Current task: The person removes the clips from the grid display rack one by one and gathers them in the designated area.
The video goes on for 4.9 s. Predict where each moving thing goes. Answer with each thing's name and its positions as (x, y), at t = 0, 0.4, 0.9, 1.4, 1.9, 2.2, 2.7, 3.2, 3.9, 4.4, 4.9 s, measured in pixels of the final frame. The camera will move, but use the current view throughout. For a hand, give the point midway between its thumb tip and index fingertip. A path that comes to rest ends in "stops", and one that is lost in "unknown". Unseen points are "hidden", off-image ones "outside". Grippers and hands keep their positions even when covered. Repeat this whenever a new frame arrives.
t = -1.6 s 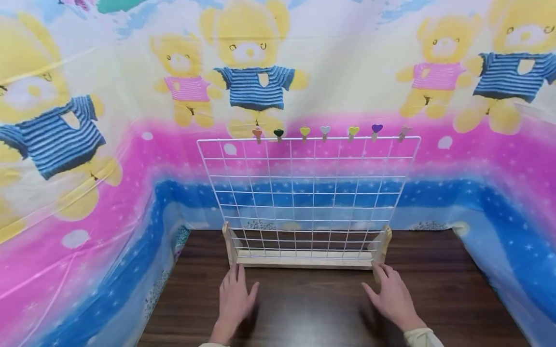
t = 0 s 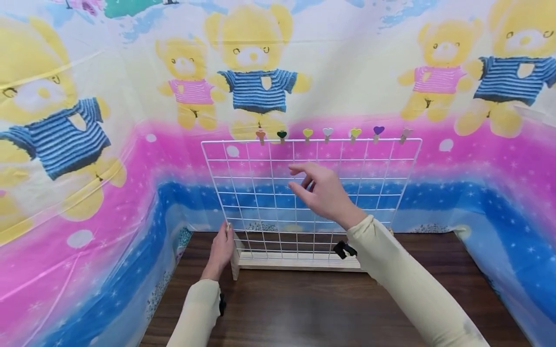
orange heart clip: (261, 137) (261, 137) (261, 137) (260, 136) (260, 136) (261, 137) (260, 134) (271, 154) (327, 223) (354, 257) (371, 279)
right hand: (282, 177) (263, 151) (255, 134) (252, 138) (253, 139) (253, 139) (253, 135) (264, 154) (317, 217) (342, 248) (358, 268)

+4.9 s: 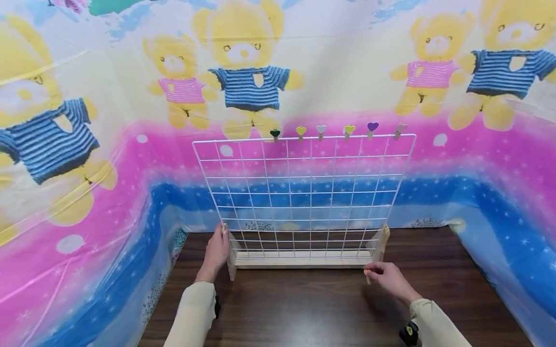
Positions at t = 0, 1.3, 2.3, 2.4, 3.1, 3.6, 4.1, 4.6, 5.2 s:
orange heart clip: (367, 276) (362, 295) stops
right hand: (354, 265) (351, 286) (354, 289) (354, 289) (359, 278) (342, 249) (319, 205) (290, 165) (270, 137)

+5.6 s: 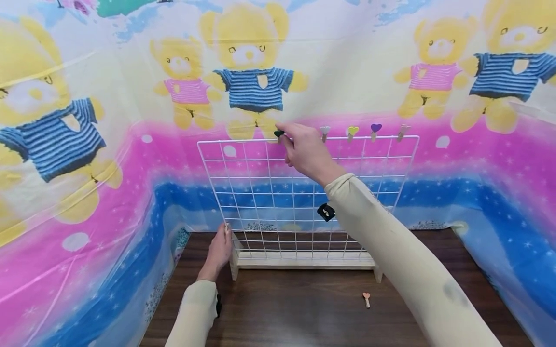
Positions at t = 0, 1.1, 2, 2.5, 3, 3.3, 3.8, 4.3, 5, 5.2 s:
dark green heart clip: (279, 135) (278, 135) (278, 134) (276, 135) (274, 126) (282, 126) (312, 153) (346, 203) (376, 268) (379, 280)
right hand: (270, 135) (270, 134) (270, 134) (268, 135) (267, 125) (277, 125) (304, 150) (337, 199) (364, 259) (368, 271)

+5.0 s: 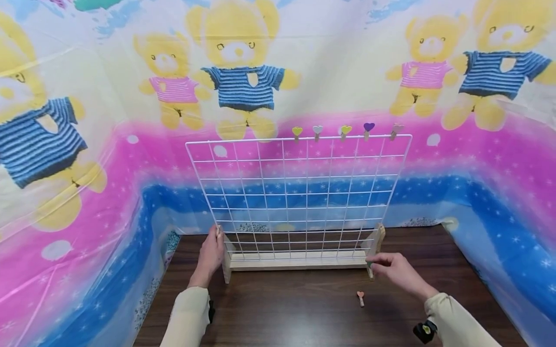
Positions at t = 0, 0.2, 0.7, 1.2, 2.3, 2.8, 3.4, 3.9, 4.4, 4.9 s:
dark green heart clip: (369, 268) (372, 279) (378, 295) stops
right hand: (357, 258) (361, 270) (366, 285) (363, 286) (358, 251) (341, 209) (311, 156) (290, 134) (284, 136) (285, 136)

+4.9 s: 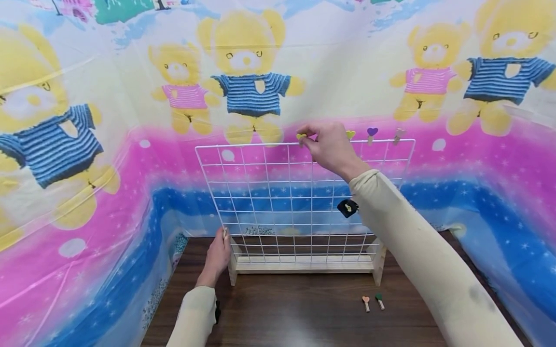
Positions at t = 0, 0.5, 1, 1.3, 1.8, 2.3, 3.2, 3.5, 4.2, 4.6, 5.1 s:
yellow heart clip: (301, 139) (300, 136) (310, 160) (331, 196) (357, 240) (378, 276) (393, 296) stops
right hand: (291, 140) (292, 138) (301, 159) (320, 193) (345, 236) (365, 268) (382, 289) (382, 289) (382, 289) (385, 289) (387, 261)

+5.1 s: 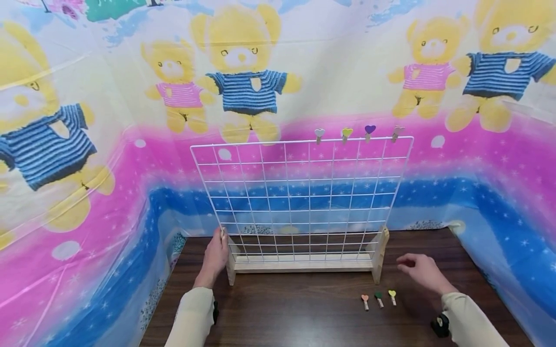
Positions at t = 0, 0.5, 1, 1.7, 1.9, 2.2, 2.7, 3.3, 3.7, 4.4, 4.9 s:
white heart clip: (319, 135) (319, 135) (319, 135) (319, 135) (319, 135) (320, 135) (320, 136) (319, 133) (323, 140) (357, 200) (379, 241)
right hand: (386, 260) (373, 219) (343, 177) (313, 136) (310, 134) (309, 136) (309, 137) (309, 133) (312, 142) (345, 198) (364, 233)

